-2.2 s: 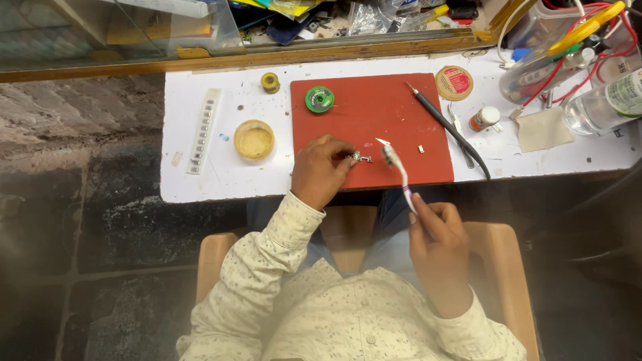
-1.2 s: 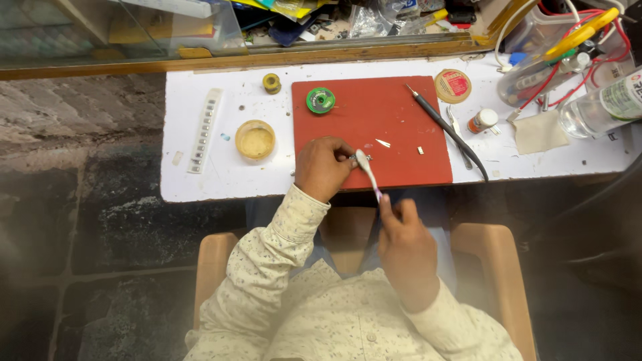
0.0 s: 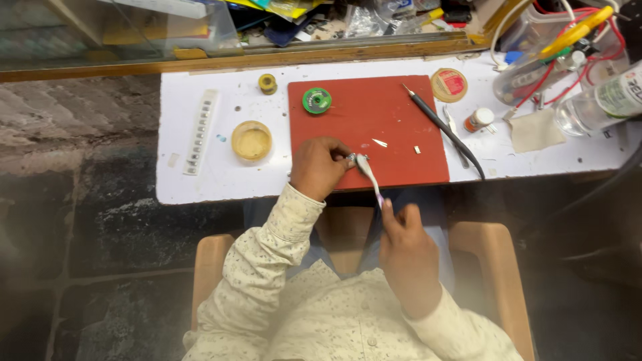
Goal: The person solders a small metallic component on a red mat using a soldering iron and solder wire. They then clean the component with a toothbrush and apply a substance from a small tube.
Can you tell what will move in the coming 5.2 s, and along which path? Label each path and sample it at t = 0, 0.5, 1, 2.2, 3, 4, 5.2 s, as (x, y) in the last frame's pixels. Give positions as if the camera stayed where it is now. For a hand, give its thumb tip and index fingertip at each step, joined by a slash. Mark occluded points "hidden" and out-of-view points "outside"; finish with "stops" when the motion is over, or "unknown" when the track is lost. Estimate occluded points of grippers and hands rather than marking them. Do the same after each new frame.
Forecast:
white and purple toothbrush: (380, 199) (375, 177) (386, 206) (518, 126) (499, 124) stops
left hand: (353, 161)/(349, 155) (354, 159)/(348, 155) (354, 159)/(348, 154) (352, 163)/(347, 156) (347, 166)/(344, 158) (346, 174)/(343, 165) (340, 173)/(337, 164)
right hand: (387, 226)/(383, 201) (384, 212)/(383, 189) (393, 227)/(388, 199) (527, 145)/(528, 139) (590, 105)/(593, 93) (524, 97)/(603, 46) (522, 88)/(585, 48)

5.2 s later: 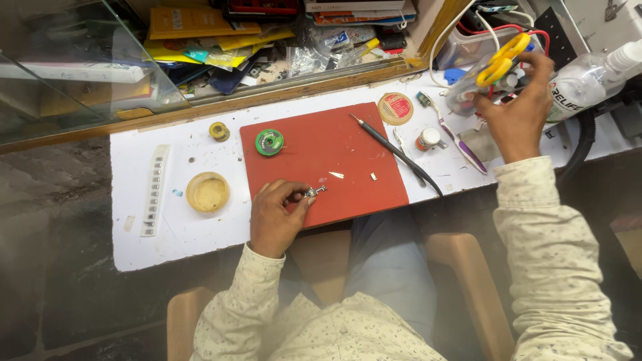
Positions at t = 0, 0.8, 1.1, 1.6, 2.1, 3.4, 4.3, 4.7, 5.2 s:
clear cup of tools: (478, 90) (475, 88) (475, 94) (478, 104) (473, 90) (473, 90) (473, 56) (466, 75) (489, 81)
blue-handled metal brush: hidden hidden hidden hidden hidden (510, 165) hidden hidden (507, 177)
left hand: (312, 200)/(308, 192) (314, 198)/(309, 190) (314, 198)/(310, 190) (315, 198)/(311, 190) (316, 195)/(311, 188) (444, 166)/(402, 103) (503, 59)/(452, 26) (486, 81)/(445, 49) (509, 107)/(469, 31)
right hand: (471, 95)/(518, 54) (495, 76)/(505, 57) (508, 81)/(510, 64) (504, 69)/(506, 58) (498, 53)/(502, 49) (516, 127)/(529, 93) (444, 134)/(440, 113) (464, 126)/(458, 104) (522, 108)/(551, 74)

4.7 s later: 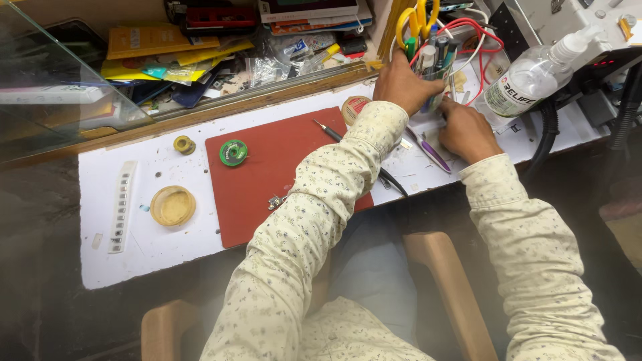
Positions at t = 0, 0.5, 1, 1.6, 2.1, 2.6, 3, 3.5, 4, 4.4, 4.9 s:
small metallic circuit board: (275, 202) (275, 202) (275, 202) (288, 192) stops
clear cup of tools: (432, 72) (456, 77) (439, 89) stops
blue-handled metal brush: hidden (484, 172) (387, 321) (359, 225) (366, 203) (333, 213) (328, 217) (332, 218) (331, 214) (328, 214) (334, 210)
left hand: (454, 77)/(413, 47) (480, 101)/(435, 28) (277, 174)/(272, 159) (300, 192)/(294, 185) stops
right hand: (440, 123)/(434, 101) (493, 101)/(518, 66) (382, 321)/(374, 274) (369, 223)/(356, 209) (364, 203)/(353, 188) (326, 208)/(325, 195) (323, 211)/(320, 201) (326, 213)/(322, 203) (326, 209)/(321, 197) stops

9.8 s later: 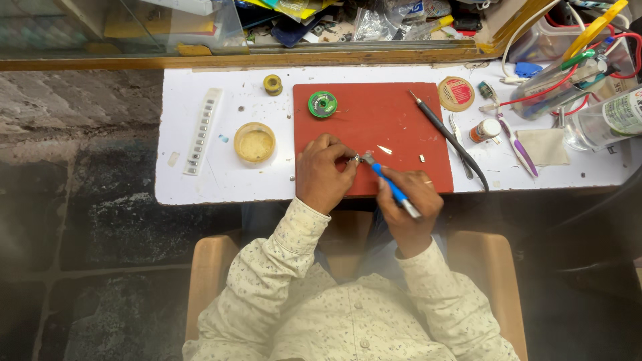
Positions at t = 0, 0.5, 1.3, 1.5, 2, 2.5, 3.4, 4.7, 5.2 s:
blue-handled metal brush: (391, 186) (390, 187) (396, 187) (389, 192) (429, 184) (554, 157) (506, 134) stops
flux syringe tube: hidden hidden hidden hidden hidden hidden hidden (637, 57) (412, 102)
left hand: (355, 161)/(352, 159) (355, 162)/(350, 161) (355, 162)/(352, 160) (355, 162)/(351, 160) (355, 161)/(352, 157) (351, 161)/(349, 153) (331, 173)/(328, 170) (311, 292)/(300, 272) (333, 163)/(327, 158)
right hand: (384, 179)/(385, 169) (381, 182)/(382, 169) (387, 181)/(388, 169) (381, 183)/(382, 171) (419, 175)/(426, 173) (554, 158)/(564, 153) (581, 102)/(594, 95) (640, 66)/outside (428, 95)/(441, 92)

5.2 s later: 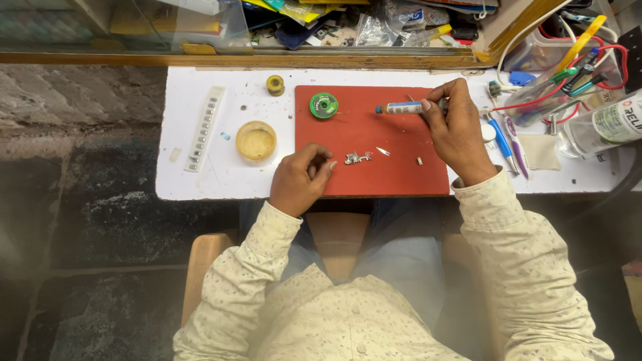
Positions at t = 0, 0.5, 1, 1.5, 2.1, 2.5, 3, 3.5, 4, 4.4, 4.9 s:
flux syringe tube: (409, 107) (411, 109) (394, 167) (392, 174) (427, 148) (407, 107) (404, 109) (398, 103) (398, 167) (392, 170) (390, 190)
small blue cap: (379, 109) (379, 111) (353, 169) (352, 172) (315, 155) (313, 158) (314, 160) (316, 156) (344, 162) (349, 165) hidden
left hand: (331, 165)/(326, 160) (334, 165)/(329, 155) (357, 179)/(355, 159) (360, 176)/(350, 161) (309, 137)/(315, 167) (307, 140)/(313, 167) (307, 143)/(314, 170) (309, 142)/(318, 163) (333, 145)/(345, 171) (341, 147)/(350, 172) (362, 182)/(355, 165)
right hand: (426, 101)/(438, 98) (430, 99)/(440, 94) (428, 154)/(411, 159) (427, 169)/(415, 170) (459, 159)/(463, 148) (427, 102)/(433, 103) (421, 101)/(427, 106) (410, 101)/(418, 98) (432, 169)/(431, 165) (422, 174)/(423, 170) (422, 182)/(401, 194)

